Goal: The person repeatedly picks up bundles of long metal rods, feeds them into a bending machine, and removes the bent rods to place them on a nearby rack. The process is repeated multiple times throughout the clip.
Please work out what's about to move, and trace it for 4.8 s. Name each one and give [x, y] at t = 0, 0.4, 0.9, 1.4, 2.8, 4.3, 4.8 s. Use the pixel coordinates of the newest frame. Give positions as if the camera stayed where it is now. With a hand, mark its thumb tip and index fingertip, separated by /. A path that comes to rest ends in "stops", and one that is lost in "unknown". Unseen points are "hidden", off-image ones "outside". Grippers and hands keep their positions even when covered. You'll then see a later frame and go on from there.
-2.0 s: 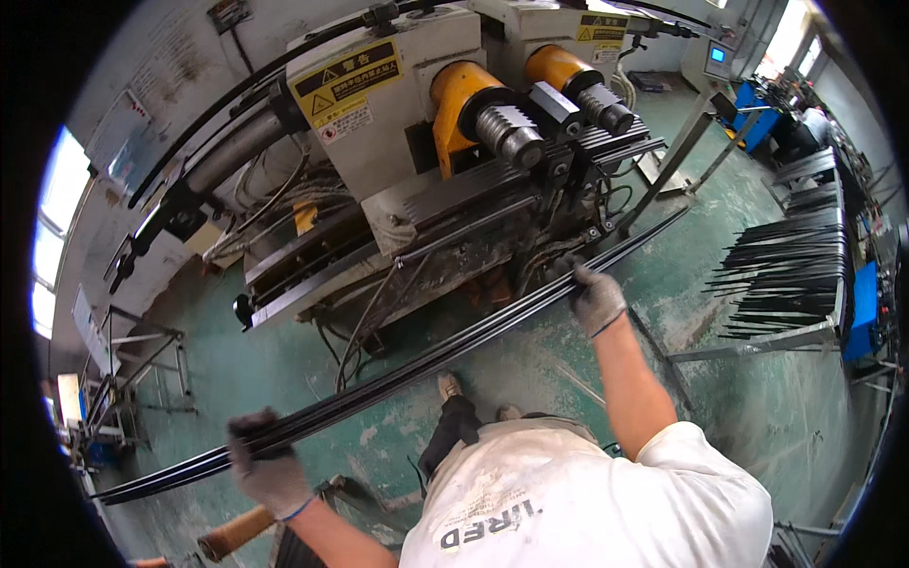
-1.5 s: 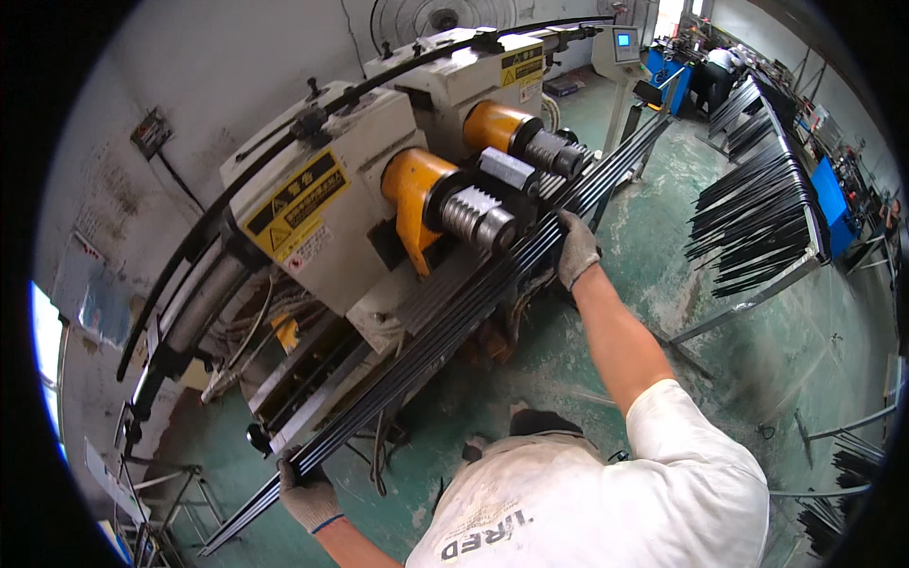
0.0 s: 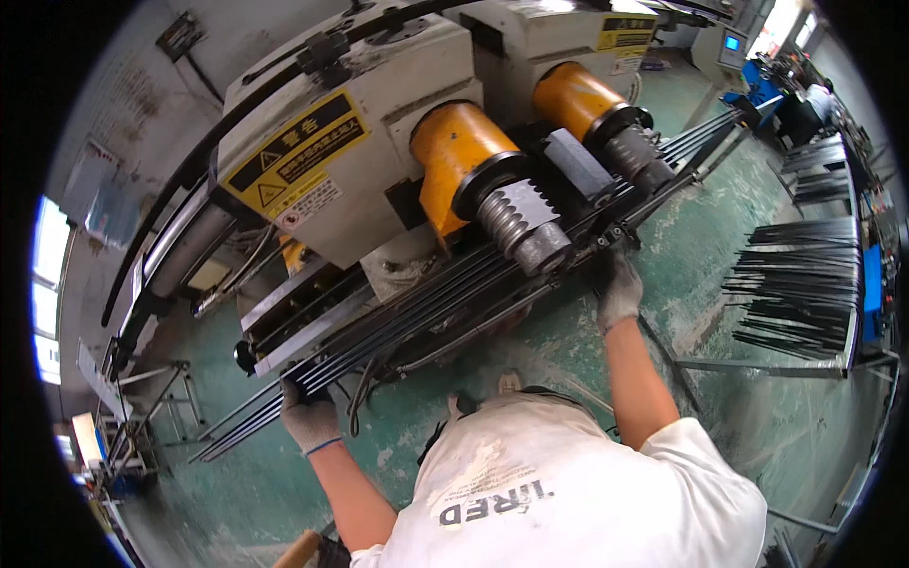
bundle of long black metal rods: [476, 284] [451, 292] [401, 318] [379, 335] [368, 346] [456, 293] [467, 265]
left hand: [282, 385]/[288, 369] [317, 362]/[327, 343] [236, 418]/[234, 408] [207, 447]/[206, 440] [211, 454]/[208, 441] [319, 389]/[330, 376] [259, 404]/[275, 381]
right hand: [606, 249]/[594, 242] [590, 300]/[584, 297] [585, 344]/[583, 344] [551, 372]/[551, 371] [550, 374]/[552, 373] [547, 348]/[553, 348] [638, 250]/[642, 247]

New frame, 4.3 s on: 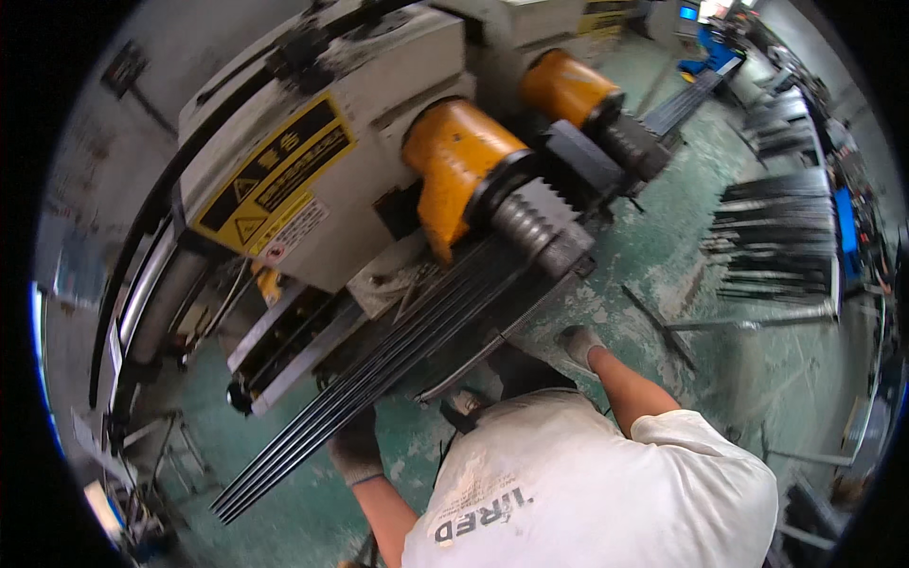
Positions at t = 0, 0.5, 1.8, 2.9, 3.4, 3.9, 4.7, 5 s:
bundle of long black metal rods: [462, 294] [477, 265] [704, 211] [662, 238] [667, 227] [658, 218] [613, 215] [587, 222]
left hand: [333, 413]/[342, 397] [276, 443]/[287, 414] unknown
right hand: [556, 338]/[561, 337] [647, 236]/[648, 232] unknown

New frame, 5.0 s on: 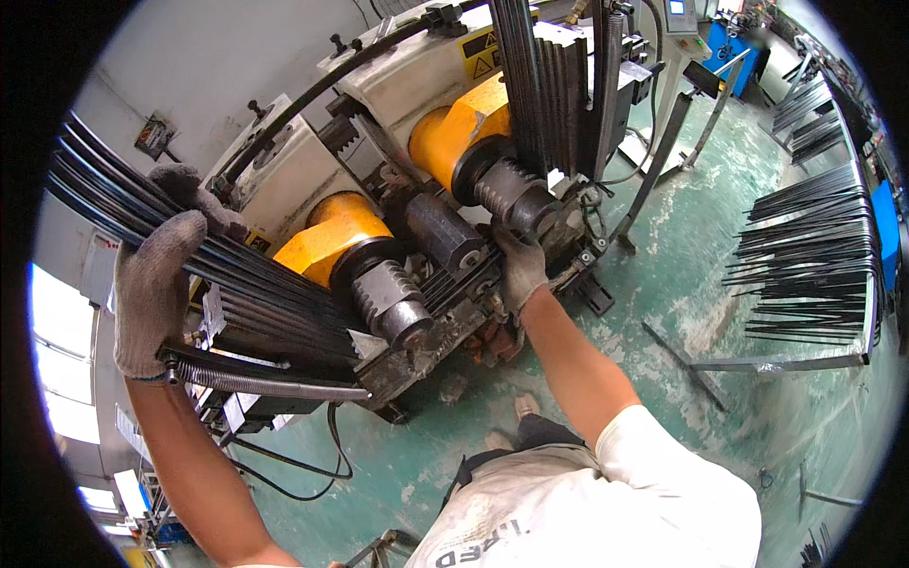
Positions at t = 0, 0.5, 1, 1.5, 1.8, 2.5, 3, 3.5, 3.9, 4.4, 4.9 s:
bundle of long black metal rods: [462, 285] [472, 319] [794, 442] [868, 313] [846, 305] hidden hidden hidden hidden hidden hidden
left hand: [194, 253]/[194, 214] [154, 310]/[161, 291] [447, 463]/[466, 448] [649, 452]/[647, 435] [672, 459]/[663, 447] outside outside outside stops
right hand: [500, 228]/[497, 221] [487, 262]/[485, 260] [806, 399]/[798, 405] [869, 322]/[872, 319] [857, 280]/[862, 276] [641, 447]/[643, 437] [455, 561]/[449, 549] outside outside outside outside

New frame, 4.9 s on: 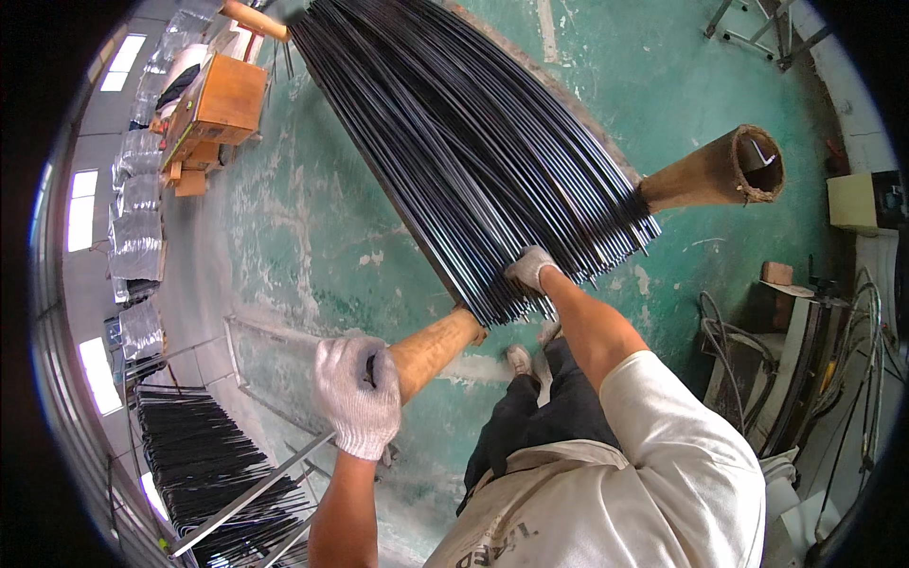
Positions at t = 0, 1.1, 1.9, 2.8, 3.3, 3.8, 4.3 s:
bundle of long black metal rods: [438, 159] [443, 152] [505, 326] outside outside outside outside
left hand: [381, 355]/[379, 352] [390, 363]/[387, 362] [531, 330]/[539, 336] outside [785, 527]/[784, 526] [783, 509]/[779, 510] [800, 499]/[795, 504]
right hand: [504, 271]/[520, 257] [512, 272]/[531, 258] [578, 525]/[591, 526] outside outside outside outside

